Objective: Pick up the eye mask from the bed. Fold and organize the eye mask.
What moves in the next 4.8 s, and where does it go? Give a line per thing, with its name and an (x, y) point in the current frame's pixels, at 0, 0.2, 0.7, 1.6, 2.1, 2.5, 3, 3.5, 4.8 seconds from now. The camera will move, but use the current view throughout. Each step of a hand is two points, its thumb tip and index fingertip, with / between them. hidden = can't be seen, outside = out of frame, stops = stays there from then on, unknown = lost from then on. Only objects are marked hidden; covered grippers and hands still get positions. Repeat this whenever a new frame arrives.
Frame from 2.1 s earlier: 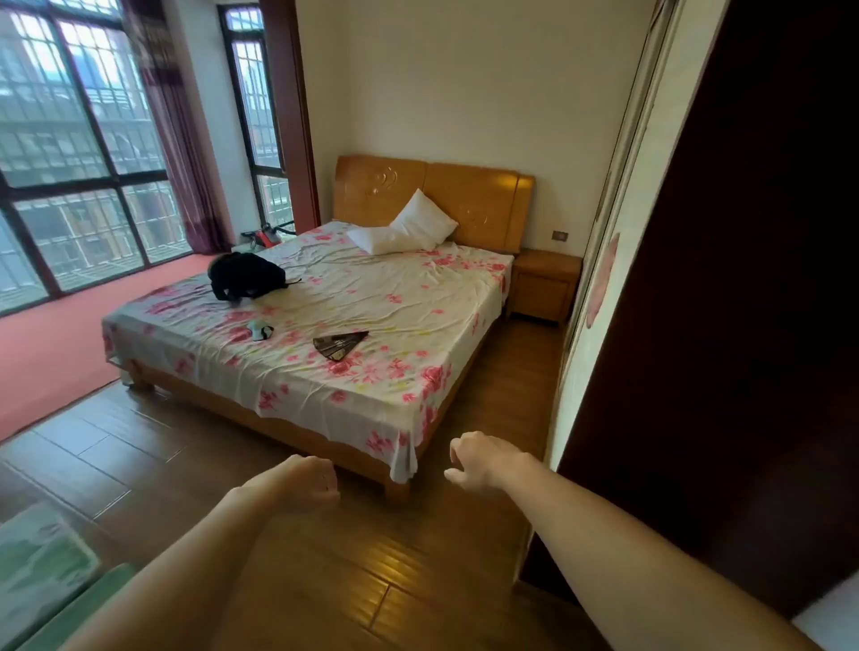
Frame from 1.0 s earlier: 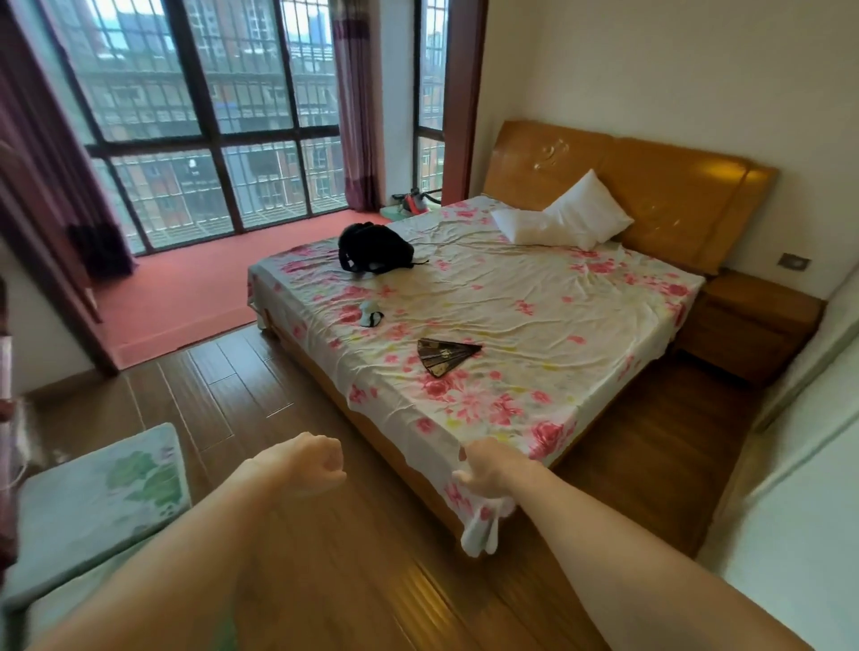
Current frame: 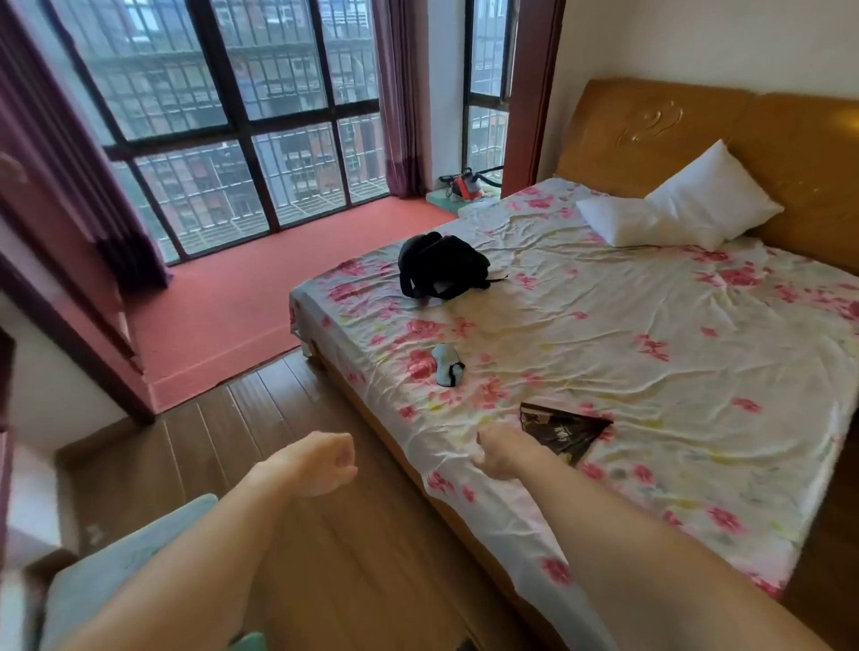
green and black eye mask: (447, 365) (447, 365) (447, 365) (448, 366) (444, 378) (459, 330) (495, 231) (488, 206) (496, 202)
left hand: (351, 471)/(344, 474) (339, 412)/(333, 414) (371, 320)/(371, 325) (442, 351)/(450, 338) (442, 359)/(442, 353) (455, 312)/(451, 312) (476, 212)/(482, 215) (471, 184)/(485, 187) (479, 181)/(490, 189)
right hand: (468, 456)/(480, 442) (444, 396)/(455, 392) (450, 329)/(461, 331) (446, 353)/(464, 355) (445, 372)/(451, 376) (474, 323)/(470, 326) (508, 223)/(509, 222) (514, 199)/(509, 198) (500, 186)/(519, 192)

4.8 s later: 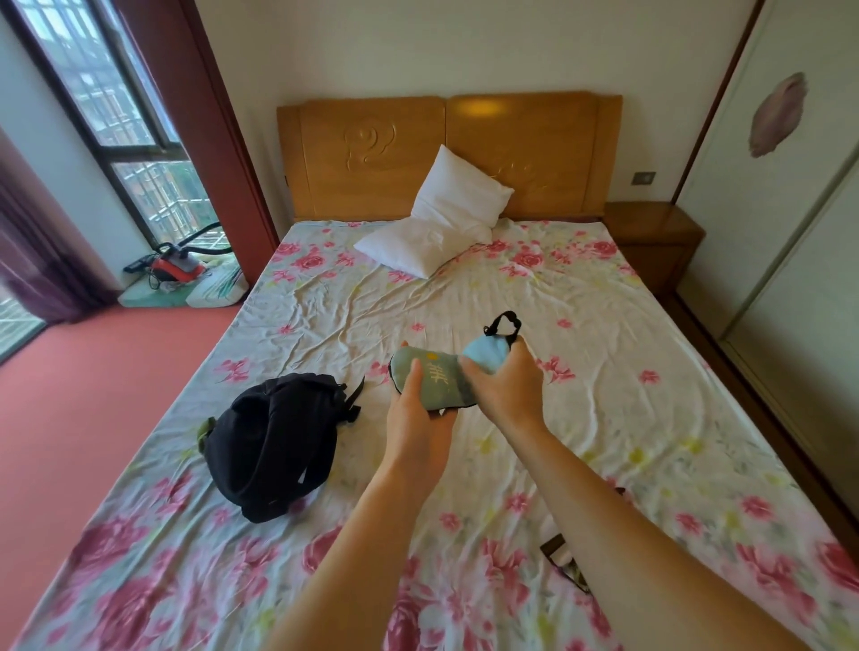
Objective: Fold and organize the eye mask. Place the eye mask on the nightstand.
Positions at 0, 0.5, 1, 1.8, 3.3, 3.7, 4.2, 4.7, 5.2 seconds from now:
green and black eye mask: (450, 376) (427, 361) (409, 386) (543, 469) outside outside outside outside outside
left hand: (420, 366)/(427, 360) (436, 373)/(459, 367) (402, 365)/(413, 370) (532, 449)/(536, 436) outside outside outside outside outside/(847, 188)
right hand: (462, 357)/(490, 348) (444, 352)/(441, 335) (436, 355)/(423, 354) (578, 466)/(579, 466) outside outside outside outside outside

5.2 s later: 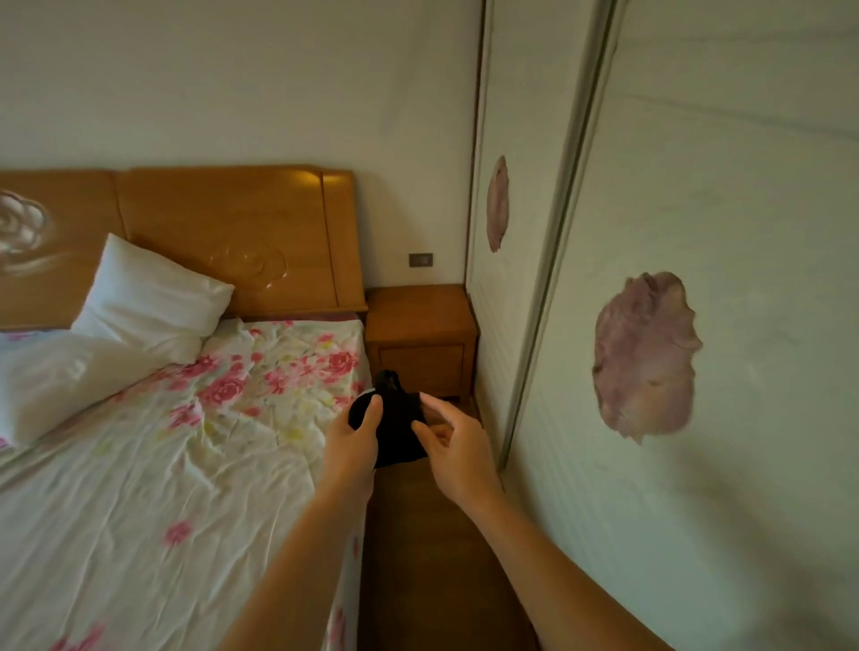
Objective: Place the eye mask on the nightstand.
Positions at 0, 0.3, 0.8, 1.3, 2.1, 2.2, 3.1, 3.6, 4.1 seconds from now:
green and black eye mask: (393, 424) (389, 329) (387, 259) (395, 228) (392, 218) (396, 221) (410, 295) (411, 295) (406, 268)
left hand: (377, 398)/(381, 395) (372, 311)/(381, 312) (372, 247)/(380, 249) (382, 218)/(389, 217) (382, 210)/(386, 217) (388, 214)/(392, 223) (407, 294)/(404, 300) (407, 293)/(398, 297) (389, 272)/(390, 276)
right hand: (414, 420)/(421, 389) (406, 327)/(408, 306) (398, 258)/(402, 247) (403, 227)/(402, 223) (398, 215)/(397, 216) (402, 219)/(401, 220) (416, 293)/(415, 294) (416, 295)/(416, 298) (414, 265)/(419, 269)

